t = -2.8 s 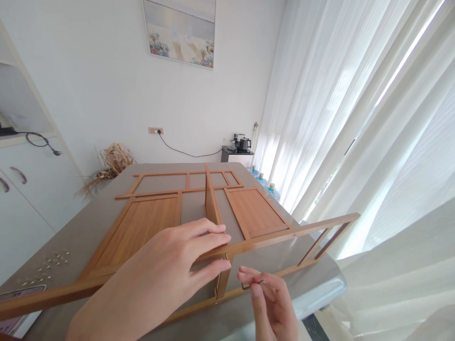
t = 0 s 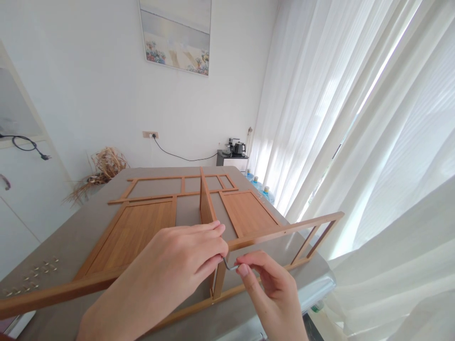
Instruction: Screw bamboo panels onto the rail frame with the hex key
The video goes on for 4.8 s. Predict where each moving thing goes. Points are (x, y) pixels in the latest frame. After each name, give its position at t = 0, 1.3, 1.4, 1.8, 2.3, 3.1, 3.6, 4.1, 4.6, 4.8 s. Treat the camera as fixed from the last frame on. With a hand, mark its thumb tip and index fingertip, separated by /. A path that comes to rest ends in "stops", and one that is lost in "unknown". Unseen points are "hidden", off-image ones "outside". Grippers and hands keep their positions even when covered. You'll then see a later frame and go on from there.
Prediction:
left hand: (216, 253)/(219, 266) (216, 254)/(222, 261) stops
right hand: (241, 267)/(237, 265) (232, 285)/(225, 283) (236, 284)/(228, 281) (245, 275)/(232, 270) (250, 271)/(233, 268) (242, 274)/(230, 272) (225, 287)/(215, 288) (245, 277)/(231, 276) (247, 272)/(232, 270) (253, 270)/(236, 268)

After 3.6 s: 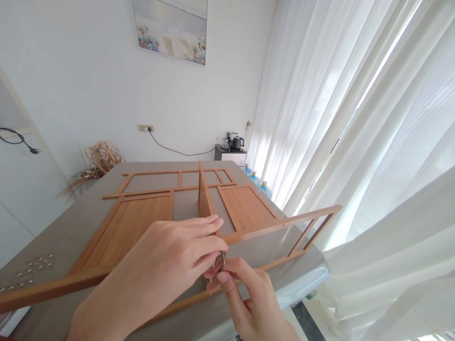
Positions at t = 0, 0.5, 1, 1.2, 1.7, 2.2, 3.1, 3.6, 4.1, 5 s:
left hand: (215, 251)/(223, 254) (213, 250)/(222, 254) (212, 251)/(222, 254) (215, 251)/(222, 254) (216, 252)/(224, 254) (214, 250)/(222, 252) (215, 249)/(224, 252) (214, 251)/(216, 263) (214, 249)/(224, 255) (214, 250)/(217, 264)
right hand: (222, 281)/(213, 281) (243, 270)/(229, 269) (245, 265)/(230, 264) (251, 264)/(234, 262) (236, 271)/(226, 273) (224, 283)/(214, 284) (253, 265)/(231, 253) (220, 282)/(211, 283) (240, 270)/(225, 259) (222, 278)/(214, 280)

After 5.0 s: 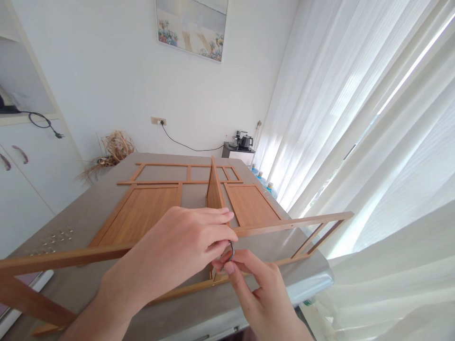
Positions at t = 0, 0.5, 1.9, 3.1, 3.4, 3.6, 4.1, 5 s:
left hand: (224, 239)/(226, 253) (226, 240)/(230, 249) (222, 242)/(223, 255) (225, 238)/(233, 244) (225, 238)/(234, 245) (225, 238)/(234, 245) (224, 238)/(233, 244) (225, 240)/(230, 245)
right hand: (230, 267)/(222, 268) (245, 263)/(232, 255) (230, 270)/(221, 267) (252, 259)/(236, 244) (253, 260)/(238, 246) (253, 260)/(239, 246) (254, 259)/(239, 247) (239, 264)/(230, 262)

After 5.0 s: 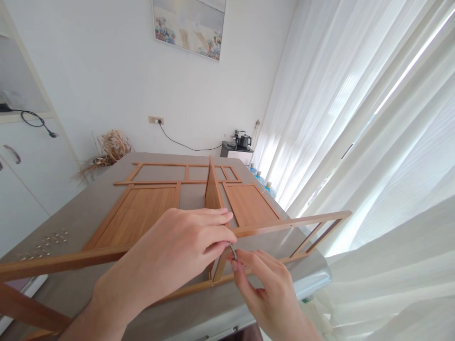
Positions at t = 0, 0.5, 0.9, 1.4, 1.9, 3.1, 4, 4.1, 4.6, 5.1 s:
metal hex key: (234, 253) (232, 250) (232, 250) (227, 256) (225, 261) (232, 246) stops
left hand: (224, 242)/(229, 247) (223, 240)/(229, 246) (224, 238)/(229, 248) (221, 240)/(213, 264) (224, 239)/(229, 250) (222, 238)/(235, 227) (222, 237)/(231, 234) (222, 236)/(223, 244) (228, 239)/(223, 251) (225, 238)/(219, 256)
right hand: (238, 265)/(229, 263) (244, 265)/(233, 259) (243, 264)/(230, 255) (220, 266)/(213, 271) (222, 272)/(215, 271) (241, 261)/(230, 254) (243, 263)/(232, 254) (243, 263)/(232, 254) (239, 263)/(229, 254) (225, 261)/(219, 270)

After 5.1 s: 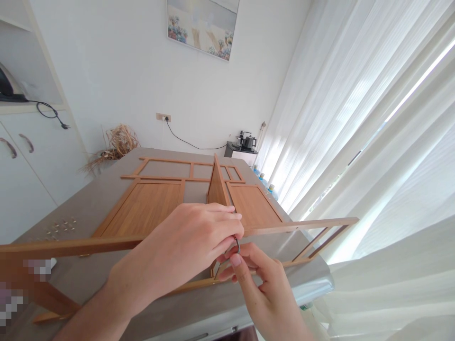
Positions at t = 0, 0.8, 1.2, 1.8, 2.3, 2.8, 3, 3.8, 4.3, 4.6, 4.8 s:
metal hex key: (238, 247) (238, 252) (244, 245) (241, 247) (240, 246) (240, 246) (240, 247) (238, 247) (234, 257) (241, 246) (241, 246)
left hand: (234, 236)/(226, 253) (234, 237)/(226, 254) (237, 237)/(233, 248) (235, 236)/(232, 248) (233, 237)/(233, 247) (234, 237)/(234, 246) (234, 236)/(235, 244) (236, 236)/(229, 250) (233, 234)/(230, 249) (236, 236)/(235, 246) (236, 237)/(234, 247)
right hand: (233, 259)/(226, 267) (231, 263)/(223, 276) (254, 259)/(241, 252) (261, 254)/(243, 249) (275, 253)/(245, 246) (270, 252)/(244, 245) (267, 252)/(245, 247) (237, 259)/(232, 263) (236, 269)/(227, 269) (256, 256)/(242, 245) (258, 256)/(242, 245)

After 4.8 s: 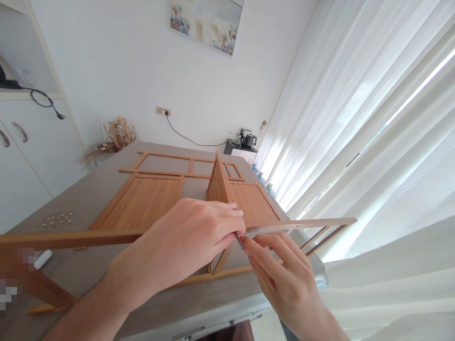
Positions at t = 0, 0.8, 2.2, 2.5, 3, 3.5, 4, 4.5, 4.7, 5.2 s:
right hand: (258, 254)/(243, 242) (247, 254)/(240, 255) (258, 254)/(243, 243) (253, 253)/(241, 245) (231, 257)/(225, 264) (249, 254)/(240, 251) (250, 254)/(243, 258) (233, 257)/(227, 265) (242, 256)/(234, 256) (250, 255)/(240, 247)

